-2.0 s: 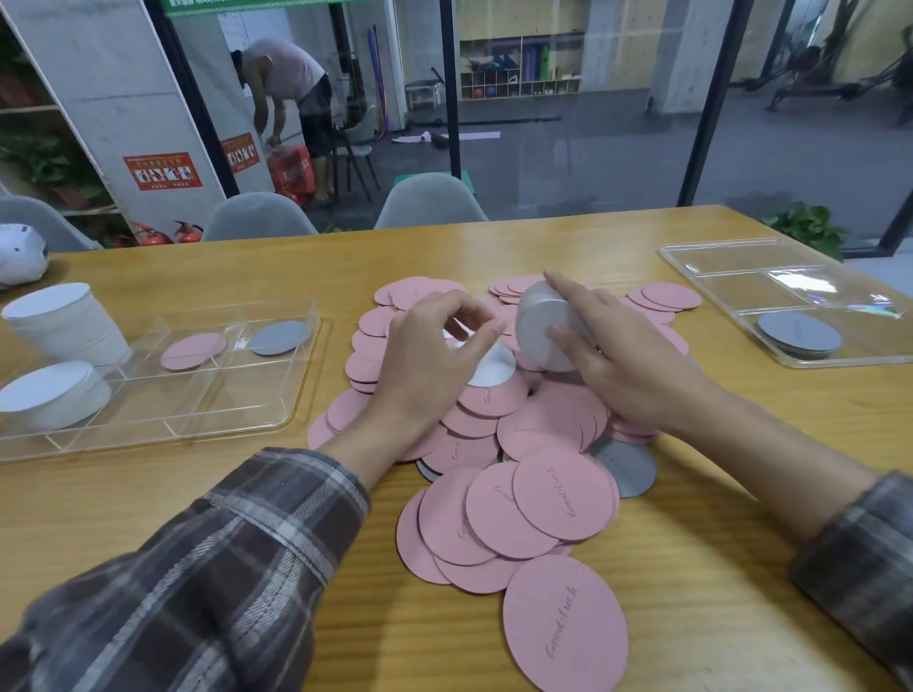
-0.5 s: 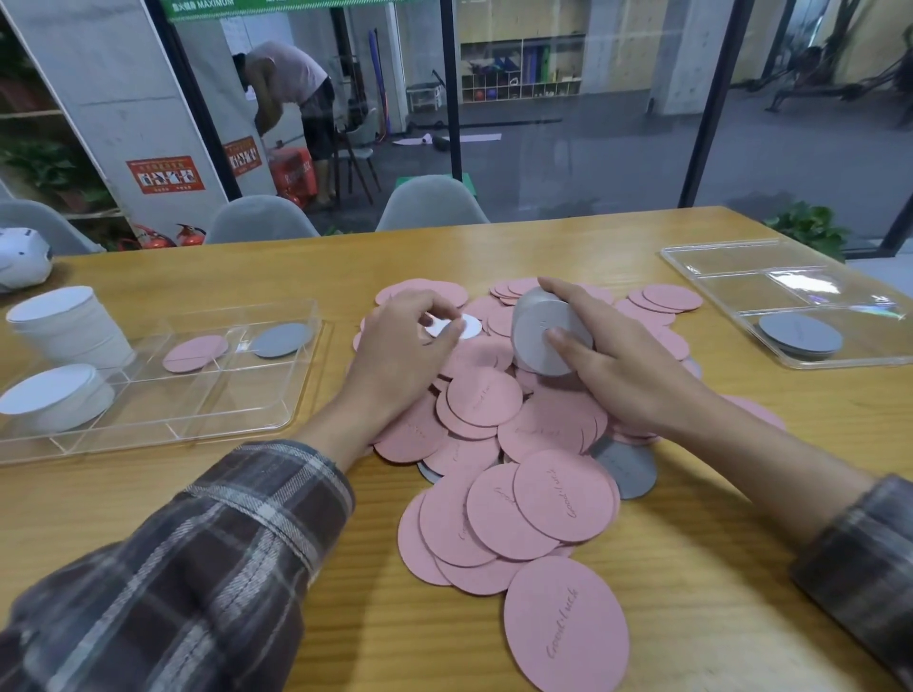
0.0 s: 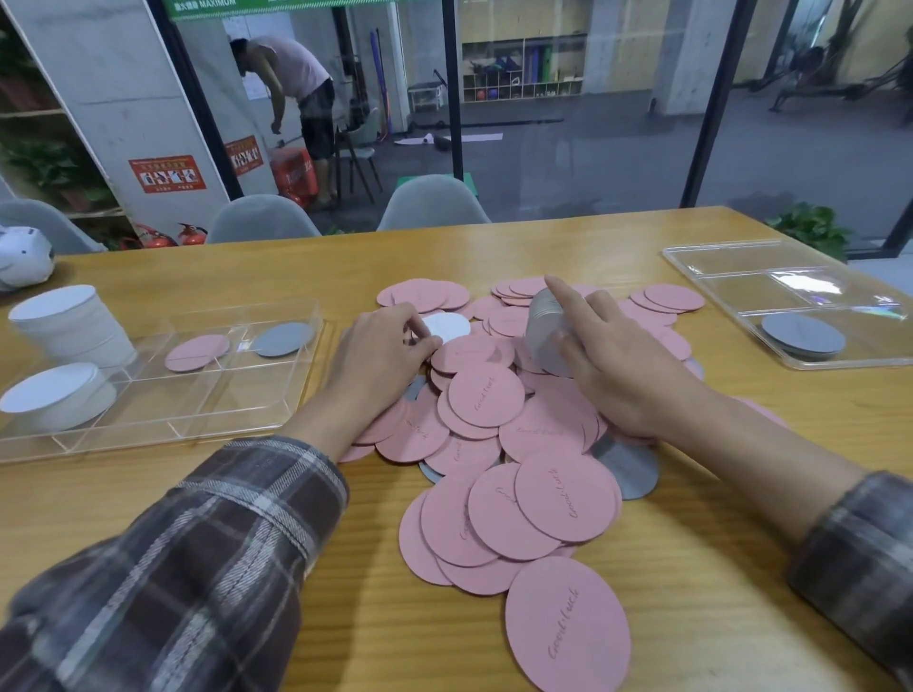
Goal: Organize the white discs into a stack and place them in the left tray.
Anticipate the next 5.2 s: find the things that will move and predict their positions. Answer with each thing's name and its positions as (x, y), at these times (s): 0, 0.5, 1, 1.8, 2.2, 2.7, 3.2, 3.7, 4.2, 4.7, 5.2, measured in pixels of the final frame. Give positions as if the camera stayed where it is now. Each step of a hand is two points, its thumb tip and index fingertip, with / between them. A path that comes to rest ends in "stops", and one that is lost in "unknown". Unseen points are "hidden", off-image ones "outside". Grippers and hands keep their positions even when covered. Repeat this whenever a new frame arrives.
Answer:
stack of white discs: (549, 332) (559, 325) (549, 317) (528, 337) (535, 344) (533, 346) (519, 330) (313, 310) (103, 332) (81, 365) (76, 368)
white disc: (445, 328) (441, 295) (535, 342) hidden hidden hidden hidden hidden hidden hidden hidden
left hand: (436, 340)/(427, 341) (418, 297)/(421, 274) (507, 345)/(503, 318) (522, 356)/(512, 308) (509, 351)/(496, 293) (501, 351)/(493, 301) (489, 331)/(499, 307) (255, 301)/(267, 301) (7, 314)/(27, 337) outside/(10, 382) (31, 417)/(16, 326)
right hand: (564, 330)/(553, 274) (564, 316)/(561, 267) (560, 305)/(545, 270) (542, 346)/(539, 282) (546, 354)/(553, 285) (552, 348)/(541, 326) (538, 333)/(530, 312) (305, 296)/(302, 292) (73, 313)/(102, 337) (53, 336)/(95, 365) (56, 405)/(64, 376)

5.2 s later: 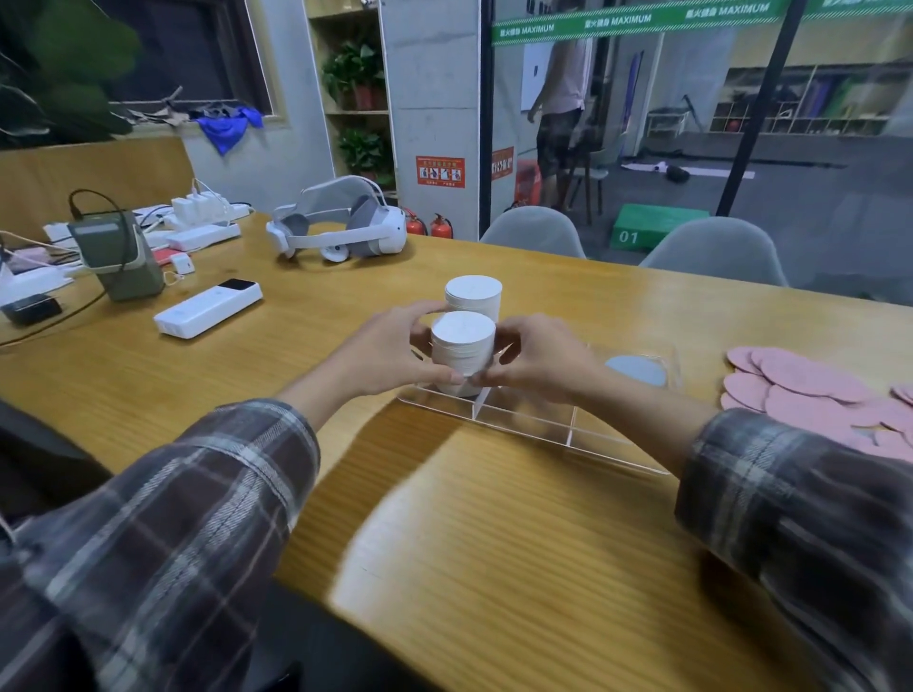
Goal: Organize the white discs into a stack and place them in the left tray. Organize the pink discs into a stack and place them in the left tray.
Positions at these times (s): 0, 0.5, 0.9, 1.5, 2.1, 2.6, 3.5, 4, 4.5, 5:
left hand: (464, 384)/(458, 304) (467, 382)/(443, 317) (591, 363)/(567, 311) outside outside outside outside outside outside outside
right hand: (475, 379)/(477, 355) (479, 372)/(485, 338) (599, 365)/(604, 335) outside outside outside outside outside outside outside

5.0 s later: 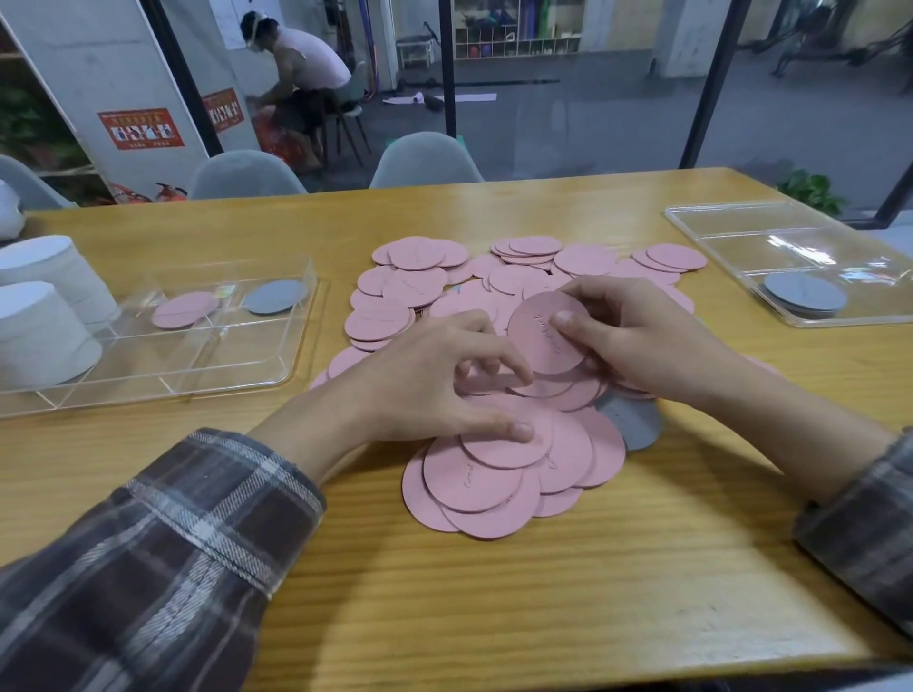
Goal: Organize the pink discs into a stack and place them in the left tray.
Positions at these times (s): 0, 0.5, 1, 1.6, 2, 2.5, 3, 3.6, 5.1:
stack of pink discs: (549, 335) (548, 335) (548, 339) (538, 338) (538, 328) (533, 337) (531, 324) (536, 334) (538, 325)
pink disc: (506, 431) (511, 445) (490, 377) (515, 333) hidden hidden hidden hidden hidden
pink disc: (469, 475) (469, 475) (469, 475) (469, 475) (469, 475) (474, 454) (514, 366) hidden hidden
left hand: (531, 433)/(529, 384) (531, 451)/(513, 401) (515, 368)/(501, 339) (496, 340)/(481, 301) (523, 354)/(500, 330) (496, 460)/(491, 415) (492, 365)/(476, 346) (532, 391)/(504, 370) (567, 463)/(572, 404)
right hand: (560, 313)/(550, 323) (557, 313)/(549, 322) (561, 309)/(533, 314) (562, 300)/(530, 306) (557, 309)/(539, 302) (553, 315)/(534, 305) (555, 312)/(522, 305) (550, 314)/(528, 303) (550, 314)/(529, 298)

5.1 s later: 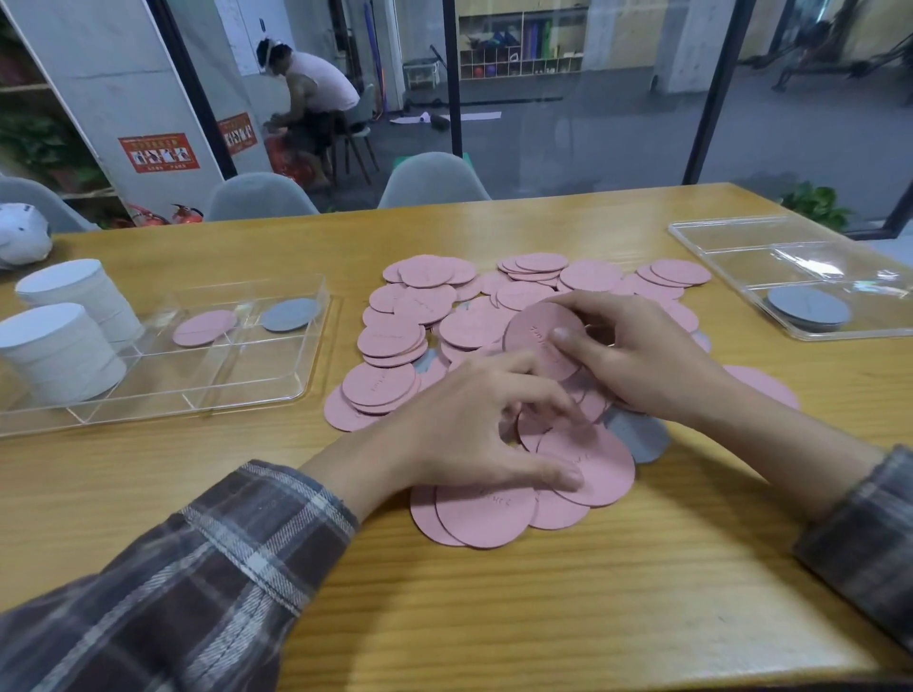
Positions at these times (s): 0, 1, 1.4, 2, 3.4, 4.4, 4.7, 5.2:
stack of pink discs: (545, 341) (546, 346) (542, 355) (534, 358) (529, 348) (529, 354) (525, 350) (550, 326)
pink disc: (578, 462) (547, 437) (526, 363) hidden hidden hidden hidden hidden
pink disc: (485, 507) (485, 507) (485, 507) (479, 502) (528, 347) hidden hidden hidden
pink disc: (428, 512) (428, 512) (428, 512) (428, 512) (428, 512) (510, 363) (515, 348) hidden
left hand: (575, 475)/(579, 418) (543, 418)/(539, 396) (515, 358)/(491, 344) (497, 470)/(496, 443) (490, 439)/(471, 416) (486, 362)/(470, 360) (496, 354)/(475, 348) (525, 394)/(508, 371)
right hand: (557, 330)/(536, 315) (562, 324)/(536, 317) (559, 323)/(523, 325) (549, 338)/(522, 324) (546, 343)/(521, 325) (550, 329)/(518, 311) (548, 321)/(515, 318) (571, 321)/(545, 282)

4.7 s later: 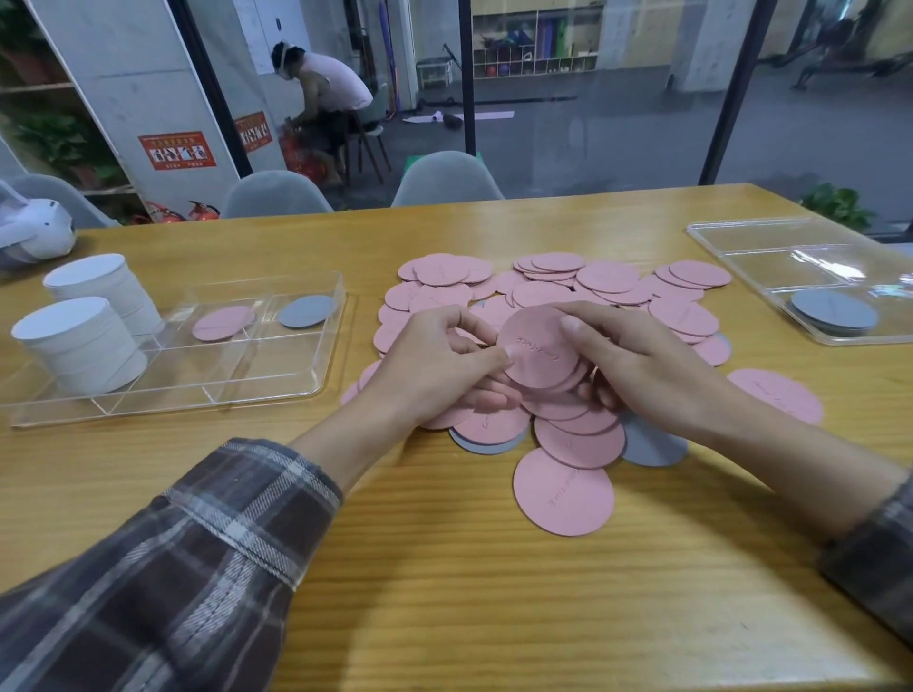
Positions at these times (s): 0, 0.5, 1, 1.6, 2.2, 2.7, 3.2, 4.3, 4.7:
stack of pink discs: (544, 350) (568, 326) (574, 322) (563, 318) (561, 328) (569, 325) (556, 328) (576, 326) (558, 331)
pink disc: hidden (518, 371) (518, 365) (536, 345) hidden hidden hidden hidden hidden
pink disc: hidden (560, 394) (560, 394) (560, 394) (560, 394) (555, 396) (547, 358) hidden hidden
pink disc: hidden (596, 409) (596, 409) (596, 409) (596, 409) (596, 409) (596, 409) (580, 401) (555, 342)
left hand: (513, 353)/(492, 347) (542, 394)/(525, 370) (513, 379)/(514, 326) (504, 338)/(499, 324) (539, 374)/(519, 356) (546, 407)/(542, 358) (526, 351)/(523, 322) (562, 404)/(554, 374) (523, 345)/(509, 334)
right hand: (567, 321)/(533, 318) (590, 321)/(564, 282) (601, 303)/(578, 268) (592, 305)/(566, 297) (583, 319)/(561, 284) (598, 303)/(572, 273) (584, 312)/(548, 291) (596, 306)/(575, 274) (592, 305)/(553, 308)

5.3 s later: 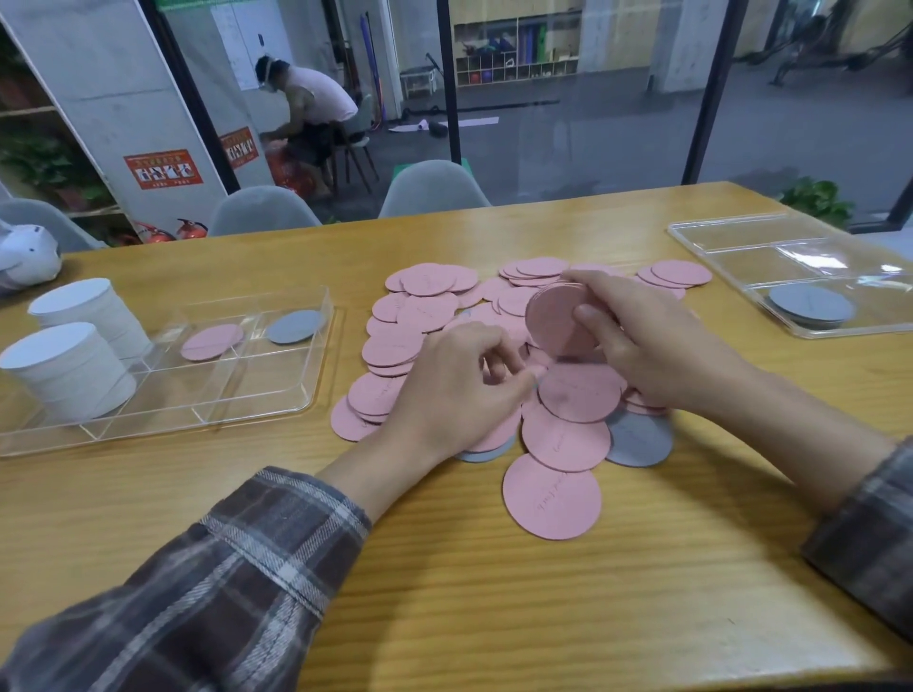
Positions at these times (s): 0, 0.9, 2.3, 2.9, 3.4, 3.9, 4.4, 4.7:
stack of pink discs: (564, 320) (554, 330) (549, 333) (550, 338) (570, 329) (566, 332) (556, 336) (545, 345)
pink disc: (579, 390) (556, 353) hidden hidden hidden hidden hidden hidden
pink disc: (565, 437) (565, 437) (541, 356) hidden hidden hidden hidden hidden
pink disc: hidden hidden (563, 416) (563, 416) (565, 421) (539, 414) (533, 351) (541, 350)
left hand: (537, 373)/(519, 373) (523, 349)/(513, 346) (510, 349)/(497, 346) (528, 360)/(505, 356) (573, 429)/(548, 386) (525, 386)/(526, 380) (498, 352)/(495, 334) (510, 351)/(493, 359)
right hand: (583, 308)/(562, 274) (578, 304)/(555, 327) (573, 315)/(541, 287) (568, 319)/(547, 283) (582, 313)/(566, 270) (583, 309)/(564, 271) (569, 317)/(542, 284) (565, 310)/(530, 294)

